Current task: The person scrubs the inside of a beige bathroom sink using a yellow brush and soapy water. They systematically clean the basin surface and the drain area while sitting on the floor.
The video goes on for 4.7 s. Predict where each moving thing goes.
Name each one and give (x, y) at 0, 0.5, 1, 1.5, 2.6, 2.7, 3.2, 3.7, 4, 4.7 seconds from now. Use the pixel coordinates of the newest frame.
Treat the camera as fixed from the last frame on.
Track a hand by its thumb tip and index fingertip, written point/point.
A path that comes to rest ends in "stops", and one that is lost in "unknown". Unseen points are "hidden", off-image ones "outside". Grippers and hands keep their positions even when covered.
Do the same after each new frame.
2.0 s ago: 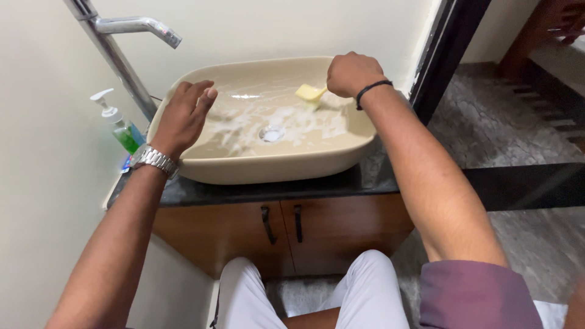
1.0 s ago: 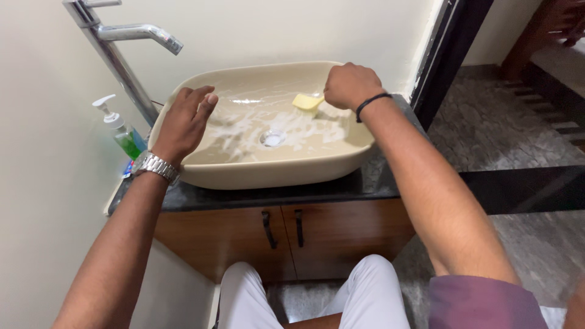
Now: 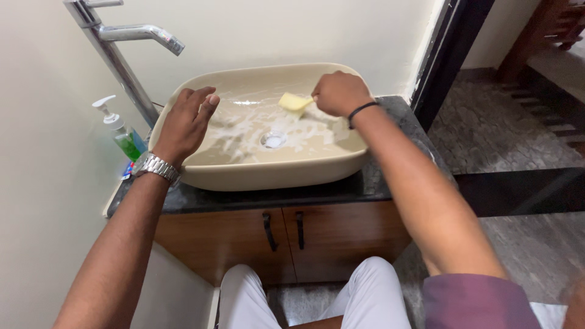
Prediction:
yellow scrub brush: (303, 102) (275, 123) (287, 112) (295, 106) (263, 110) (257, 111) (319, 95) (270, 95) (339, 88) (260, 109)
left hand: (214, 98)/(212, 90) (214, 96)/(213, 89) (215, 97)/(214, 89) (213, 96)/(215, 84) (215, 99)/(213, 88) (214, 100)/(213, 89) (213, 100)/(212, 89) (212, 97)/(210, 87) (212, 96)/(212, 88) (176, 78)/(177, 76)
right hand: (327, 100)/(314, 96) (305, 113)/(300, 112) (313, 109)/(306, 106) (316, 110)/(310, 108) (285, 116)/(276, 112) (277, 118)/(267, 114) (339, 82)/(340, 83) (287, 88)/(288, 88) (360, 79)/(356, 78) (274, 98)/(283, 96)

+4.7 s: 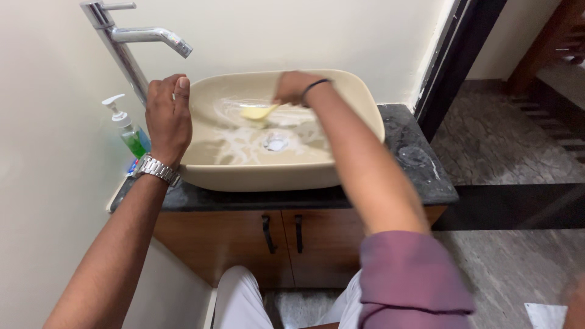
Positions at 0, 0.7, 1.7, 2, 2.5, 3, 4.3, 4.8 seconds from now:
yellow scrub brush: (264, 112) (220, 108) (230, 121) (243, 111) (230, 111) (219, 101) (246, 153) (261, 134)
right hand: (278, 102)/(287, 100) (240, 110)/(235, 110) (247, 105)/(242, 114) (250, 105)/(251, 111) (244, 101)/(237, 104) (234, 96)/(232, 101) (273, 128)/(263, 137) (287, 117)/(277, 123)

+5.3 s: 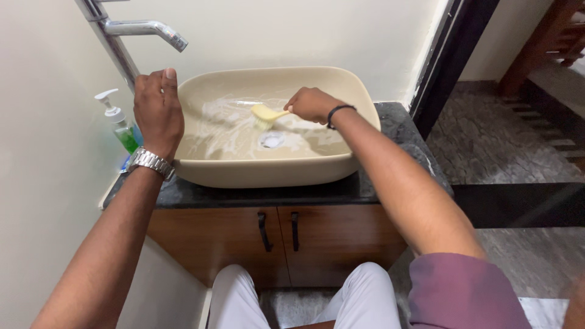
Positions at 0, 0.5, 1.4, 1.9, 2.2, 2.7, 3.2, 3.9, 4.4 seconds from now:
yellow scrub brush: (274, 115) (291, 150) (343, 139) (323, 89) (342, 122) (313, 88) (337, 84) (347, 73) (345, 114)
right hand: (290, 112)/(283, 113) (316, 122)/(313, 135) (369, 110)/(367, 121) (339, 89)/(341, 88) (346, 99)/(350, 102) (327, 83)/(329, 80) (320, 94)/(320, 87) (321, 95)/(326, 92) (348, 90)/(351, 94)

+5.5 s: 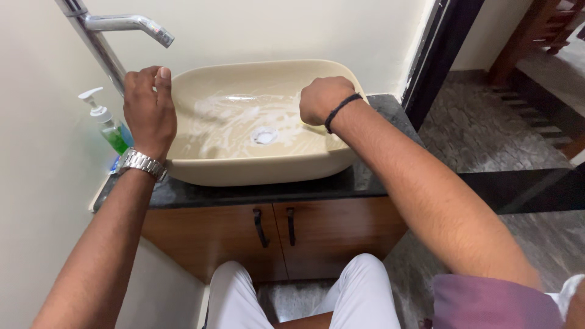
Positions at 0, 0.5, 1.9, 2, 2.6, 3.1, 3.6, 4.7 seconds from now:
yellow scrub brush: (305, 122) (306, 112) (290, 90) (292, 89) (258, 85) (288, 83) (227, 80) (255, 76)
right hand: (320, 108)/(318, 110) (321, 98)/(322, 101) (277, 101)/(274, 101) (274, 98)/(274, 99) (261, 94)/(272, 81) (301, 69)/(300, 68) (238, 74)/(234, 69) (266, 68)/(263, 63)

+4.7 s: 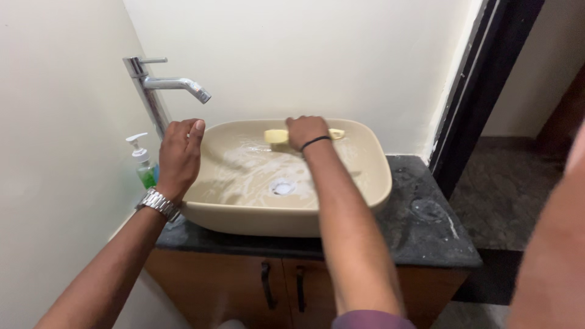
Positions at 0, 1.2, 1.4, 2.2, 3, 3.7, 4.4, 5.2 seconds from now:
yellow scrub brush: (283, 136) (322, 131) (352, 137) (309, 138) (236, 163) (249, 144) (252, 142) (233, 149)
right hand: (294, 131)/(292, 126) (336, 129)/(333, 126) (367, 132)/(364, 131) (320, 140)/(316, 135) (256, 156)/(252, 159) (260, 143)/(262, 139) (264, 142)/(264, 139) (248, 150)/(241, 144)

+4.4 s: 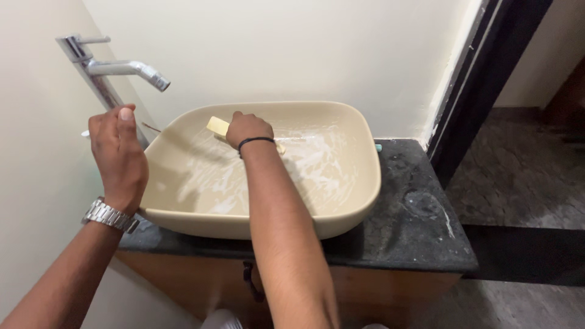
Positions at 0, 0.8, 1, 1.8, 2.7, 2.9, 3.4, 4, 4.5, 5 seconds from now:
yellow scrub brush: (222, 128) (200, 137) (201, 128) (206, 119) (220, 128) (231, 135) (242, 137) (206, 164) (238, 135) (245, 135)
right hand: (236, 128)/(237, 123) (217, 137)/(210, 131) (218, 131)/(213, 123) (220, 126)/(218, 121) (234, 126)/(232, 124) (248, 118)/(248, 122) (260, 137)/(260, 139) (238, 155)/(233, 151) (252, 148)/(249, 145) (253, 146)/(251, 141)

